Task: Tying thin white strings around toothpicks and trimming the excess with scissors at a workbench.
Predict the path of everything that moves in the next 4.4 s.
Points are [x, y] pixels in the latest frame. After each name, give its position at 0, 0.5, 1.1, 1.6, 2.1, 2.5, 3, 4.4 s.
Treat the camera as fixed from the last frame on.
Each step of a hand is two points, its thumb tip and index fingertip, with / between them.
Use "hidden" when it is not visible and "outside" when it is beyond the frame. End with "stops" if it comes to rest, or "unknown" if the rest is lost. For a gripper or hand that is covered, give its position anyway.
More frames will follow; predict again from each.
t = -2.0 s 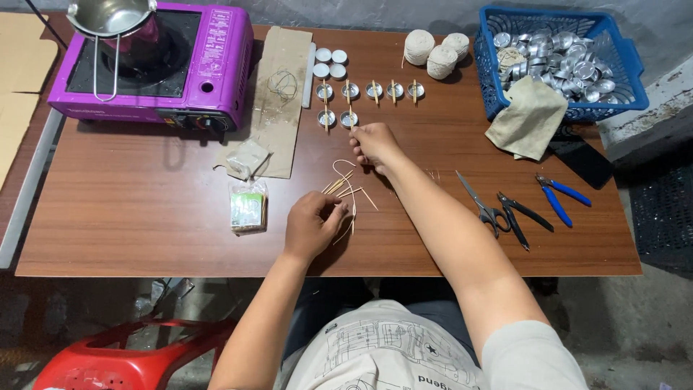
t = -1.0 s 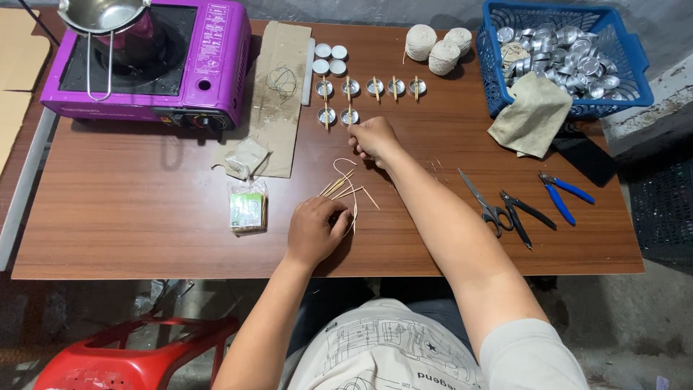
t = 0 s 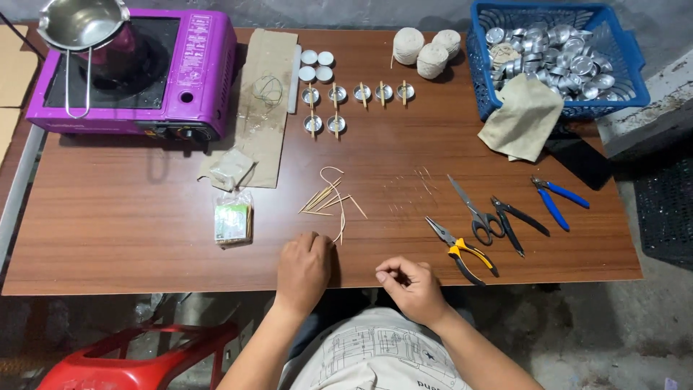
thin white string: [340, 204] [351, 230] [362, 241] [370, 244] stops
pair of wooden toothpicks: hidden hidden hidden hidden hidden hidden [321, 188] [349, 233]
left hand: [328, 242]/[325, 247] [352, 264]/[353, 266] [341, 251]/[345, 245] [311, 212]/[313, 213] [310, 207]/[308, 210] [313, 209]/[311, 209] [311, 206]/[308, 203] [346, 234]/[360, 237]
right hand: [379, 275]/[379, 275] [369, 273]/[369, 241] [376, 250]/[373, 253] [374, 247]/[371, 250] [372, 248]/[371, 250] [371, 251]/[371, 253] [370, 252]/[369, 254] [387, 238]/[381, 240]

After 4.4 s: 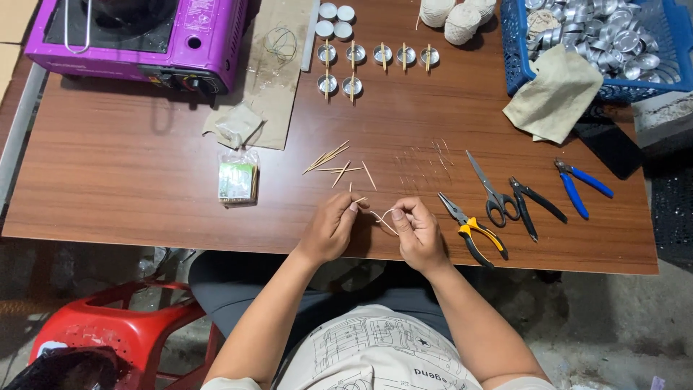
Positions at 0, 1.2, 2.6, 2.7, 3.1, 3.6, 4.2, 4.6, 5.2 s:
pair of wooden toothpicks: [358, 202] [378, 213] [377, 211] [376, 211] [375, 215] [373, 212] [373, 210] [368, 206] [362, 204]
left hand: [354, 202]/[369, 207] [374, 219]/[379, 224] [378, 229]/[384, 223] [382, 223]/[387, 226] [378, 229]/[384, 227] [374, 221]/[377, 221] [368, 214]/[371, 217] [365, 211]/[368, 213] [362, 210]/[365, 213]
right hand: [397, 210]/[390, 212] [387, 207]/[384, 204] [388, 211]/[384, 213] [390, 213]/[387, 217] [389, 216]/[385, 219] [385, 214]/[381, 209] [383, 218]/[383, 217] [382, 218]/[382, 219] [413, 229]/[413, 224]

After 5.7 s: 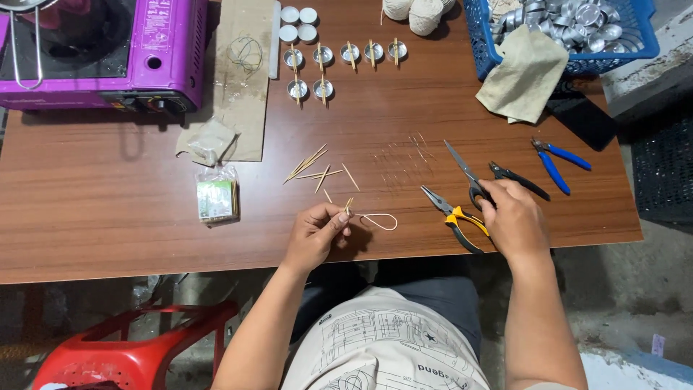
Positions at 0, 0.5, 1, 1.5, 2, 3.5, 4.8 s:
pair of wooden toothpicks: [348, 207] [344, 206] [345, 206] [344, 206] [346, 206] [345, 206] [373, 184]
black-handled scissors: [474, 183] [477, 182] [389, 252] [379, 249] [377, 248] [477, 185] [413, 231]
left hand: [344, 212]/[350, 215] [344, 213]/[347, 215] [346, 211]/[349, 214] [347, 211]/[349, 217] [347, 211]/[349, 218] [344, 212]/[348, 217] [369, 189]/[372, 186]
right hand: [483, 202]/[482, 184] [489, 206]/[491, 172] [406, 287]/[373, 263] [388, 271]/[371, 265] [378, 266]/[368, 260] [469, 203]/[482, 179] [414, 246]/[412, 232]

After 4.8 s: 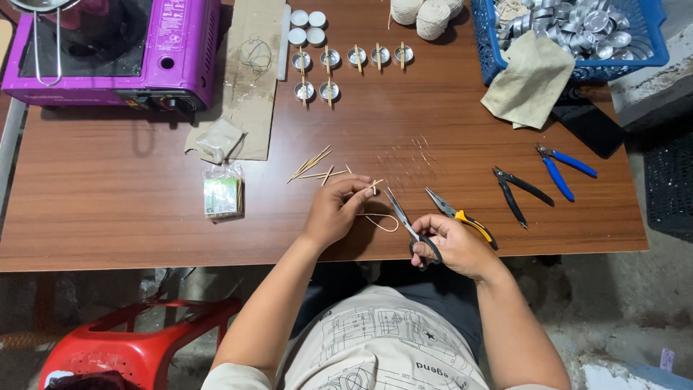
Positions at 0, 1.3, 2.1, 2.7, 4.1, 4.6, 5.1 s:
thin white string: [380, 221] [381, 221] [381, 220] [379, 221] [365, 218] stops
pair of wooden toothpicks: [375, 185] [383, 183] [381, 182] [361, 174] [361, 213] [357, 201] [365, 204]
black-handled scissors: [413, 233] [410, 227] [408, 225] [407, 237] [475, 167] stops
left hand: [370, 191]/[373, 187] [380, 188]/[382, 188] [378, 186]/[380, 186] [361, 180]/[366, 180] [364, 219]/[368, 220] [361, 208]/[365, 205] [365, 213]/[365, 210]
right hand: [413, 248]/[413, 234] [407, 241]/[405, 224] [405, 242]/[401, 224] [403, 263]/[402, 230] [369, 220]/[367, 213] [374, 212]/[375, 213] [370, 210]/[371, 213]

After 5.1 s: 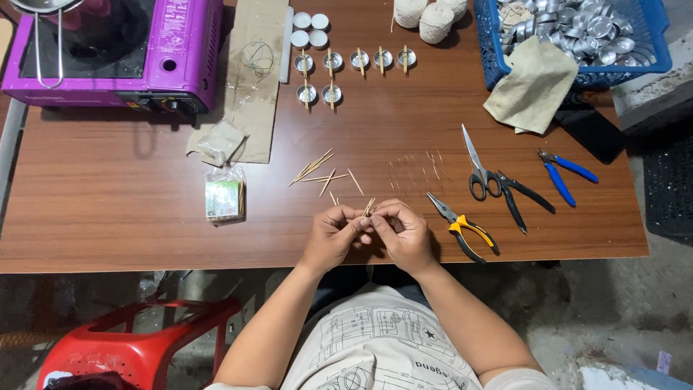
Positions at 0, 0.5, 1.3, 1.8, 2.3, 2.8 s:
thin white string: [369, 219] [371, 223] [366, 223] [365, 224] [377, 236] [367, 228]
pair of wooden toothpicks: [368, 208] [361, 208] [365, 211] [370, 215] [370, 230] [369, 224]
left hand: [368, 217]/[368, 214] [360, 215]/[360, 214] [364, 220]/[363, 217] [364, 220]/[366, 221] [366, 231]/[364, 234] [365, 229]/[364, 231]
right hand: [373, 214]/[375, 217] [381, 215]/[381, 221] [372, 219]/[374, 225] [367, 225]/[370, 231] [364, 241]/[357, 214] [364, 235]/[364, 225]

